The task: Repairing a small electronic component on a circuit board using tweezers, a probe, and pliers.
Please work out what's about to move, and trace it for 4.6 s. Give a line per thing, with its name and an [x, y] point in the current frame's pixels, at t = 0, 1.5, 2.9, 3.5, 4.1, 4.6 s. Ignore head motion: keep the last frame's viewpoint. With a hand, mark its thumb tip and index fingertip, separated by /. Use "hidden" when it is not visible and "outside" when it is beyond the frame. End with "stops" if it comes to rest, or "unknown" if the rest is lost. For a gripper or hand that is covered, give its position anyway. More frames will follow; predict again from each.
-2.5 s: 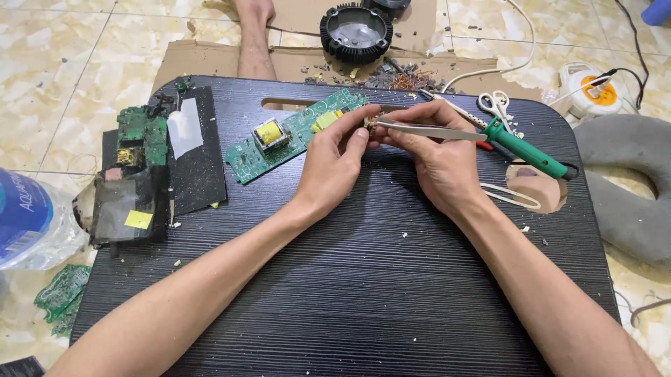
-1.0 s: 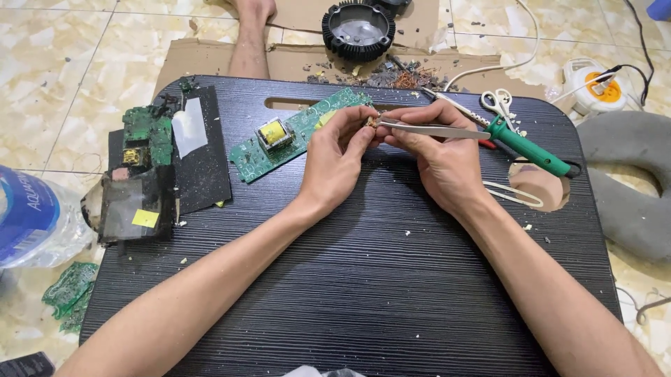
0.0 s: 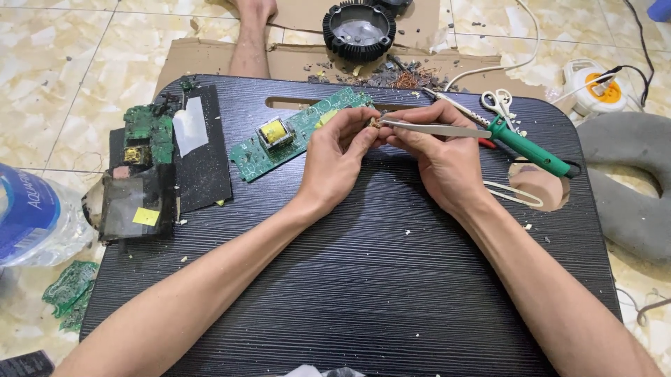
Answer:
small copper-wound transformer component: [375, 124] [392, 118] [391, 131] [387, 140] [395, 128] [380, 126]
metal tweezers: [436, 130] [433, 121] [428, 115] [403, 121] [419, 124] [415, 125]
left hand: [373, 127]/[379, 111] [384, 123]/[384, 119] [356, 90]/[371, 134] [350, 88]/[359, 119] [349, 90]/[360, 123] [368, 111]/[354, 108]
right hand: [397, 129]/[408, 120] [397, 126]/[393, 110] [405, 121]/[397, 119] [393, 117]/[382, 132] [403, 109]/[394, 119] [386, 132]/[387, 120]

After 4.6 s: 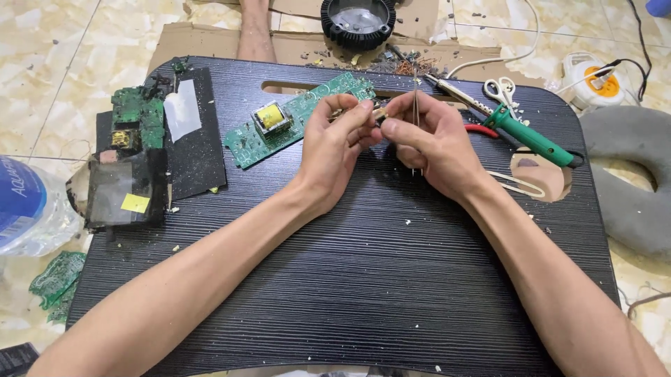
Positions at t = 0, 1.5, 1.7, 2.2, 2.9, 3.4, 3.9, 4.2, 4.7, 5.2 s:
small copper-wound transformer component: [380, 116] [369, 103] [365, 104] [370, 103] [375, 107] [376, 108] [376, 110] [376, 111] [377, 106] [370, 103]
metal tweezers: [416, 115] [374, 146] [399, 159] stops
red-handled needle-nose pliers: [475, 128] [475, 128] [438, 132] [421, 115] [418, 127] stops
left hand: [368, 101]/[353, 98] [375, 108]/[371, 89] [366, 112]/[367, 90] [360, 107]/[371, 86] [368, 105]/[380, 90] [370, 108]/[380, 93] [373, 111]/[381, 96] [373, 112]/[380, 98] [368, 105]/[383, 90] [370, 109]/[379, 90]
right hand: [386, 122]/[387, 111] [384, 141]/[382, 135] [424, 129]/[434, 114] [406, 117]/[409, 97] [396, 125]/[413, 112] [397, 127]/[415, 118] [398, 127]/[416, 123] [398, 128]/[416, 123] [400, 127]/[420, 124] [408, 122]/[419, 118]

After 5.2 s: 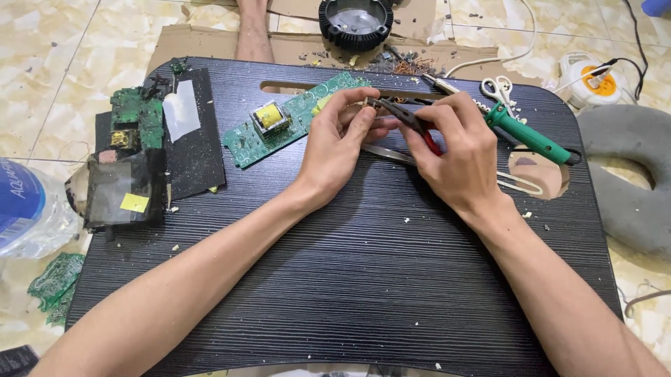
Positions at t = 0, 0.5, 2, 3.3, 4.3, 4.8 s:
small copper-wound transformer component: [369, 102] [371, 102] [376, 100] [377, 113] [374, 105] [379, 105]
left hand: [369, 107]/[377, 88] [373, 106]/[377, 91] [375, 105]/[382, 81] [386, 120]/[388, 102] [381, 112]/[382, 87] [385, 111]/[385, 91]
right hand: [406, 120]/[418, 116] [405, 141]/[417, 124] [405, 117]/[411, 102] [422, 115]/[425, 115] [422, 123]/[442, 133] [421, 118]/[446, 128]

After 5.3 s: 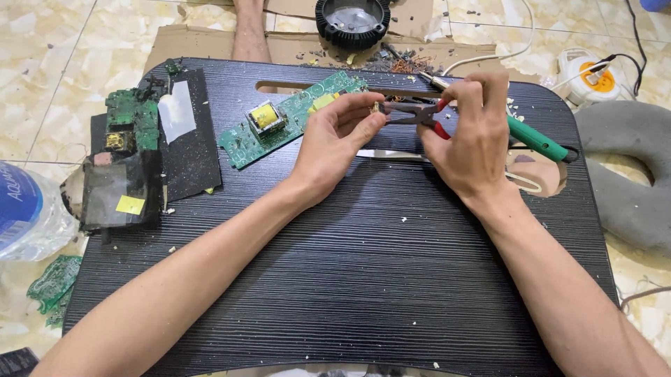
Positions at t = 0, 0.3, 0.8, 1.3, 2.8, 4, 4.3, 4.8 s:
small copper-wound transformer component: [377, 108] [379, 115] [379, 119] [377, 117] [366, 106] [368, 102] [364, 95] [372, 101]
left hand: [388, 119]/[384, 97] [390, 124]/[387, 103] [391, 127]/[387, 108] [388, 125]/[384, 106] [354, 97]/[378, 86] [355, 90]/[378, 89] [355, 94]/[370, 83] [373, 112]/[380, 84]
right hand: [427, 109]/[444, 103] [417, 110]/[433, 109] [428, 106]/[433, 120] [430, 111]/[434, 122] [425, 124]/[430, 109] [419, 122]/[434, 109] [409, 123]/[437, 112] [400, 132]/[423, 117]

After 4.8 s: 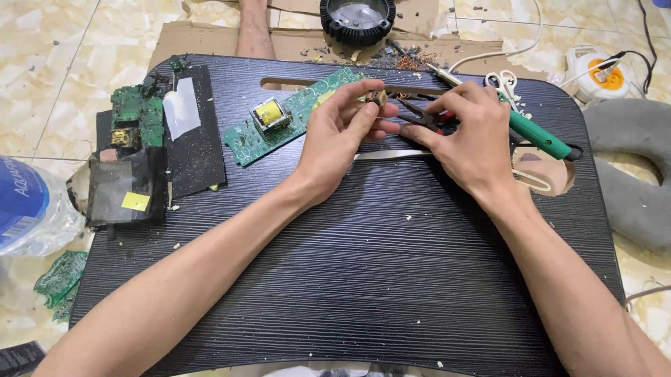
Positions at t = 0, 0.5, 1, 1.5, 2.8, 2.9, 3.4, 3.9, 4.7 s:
metal tweezers: [402, 154] [402, 154] [411, 155] [437, 141] [442, 108] [442, 109] [440, 115] [437, 121] [444, 112]
red-handled needle-nose pliers: [439, 123] [409, 130] [409, 130] [409, 130] [409, 130] [409, 130] [409, 130] hidden hidden
left hand: [377, 110]/[384, 82] [374, 109]/[381, 84] [357, 101]/[366, 81] [375, 111]/[377, 89] [380, 119]/[374, 101] stops
right hand: [404, 130]/[427, 115] [400, 138]/[404, 134] [399, 159]/[399, 156] [479, 72]/[436, 110] [422, 104]/[433, 102] [420, 107]/[432, 103] [411, 112]/[427, 108] [401, 121]/[425, 117] [420, 108]/[433, 111]

